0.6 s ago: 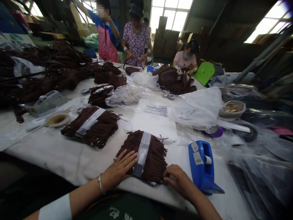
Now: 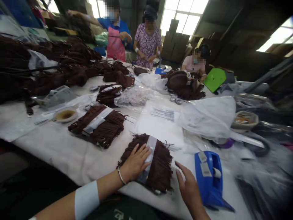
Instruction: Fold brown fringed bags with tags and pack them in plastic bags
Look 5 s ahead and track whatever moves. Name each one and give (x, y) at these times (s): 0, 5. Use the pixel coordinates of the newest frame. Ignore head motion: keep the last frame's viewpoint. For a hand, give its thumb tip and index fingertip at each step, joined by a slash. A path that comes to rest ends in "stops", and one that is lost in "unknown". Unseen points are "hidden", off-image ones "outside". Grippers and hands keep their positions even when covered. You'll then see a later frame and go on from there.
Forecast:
left hand: (150, 165)/(154, 153) (164, 109)/(162, 114)

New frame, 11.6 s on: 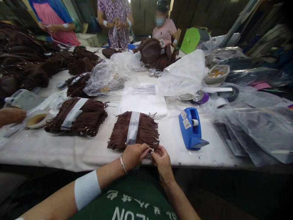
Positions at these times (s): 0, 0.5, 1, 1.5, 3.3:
right hand: (152, 151)/(155, 147) (153, 152)/(156, 147) (152, 154)/(155, 149) (156, 154)/(157, 151) (150, 155)/(150, 157)

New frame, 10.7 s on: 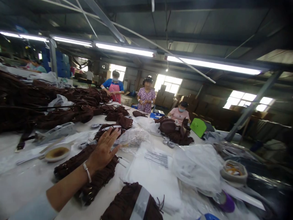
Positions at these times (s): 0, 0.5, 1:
brown fringed bag with wrapped strap: (135, 205) (135, 205) outside
left hand: (120, 147)/(121, 133) (124, 164)/(124, 152) outside

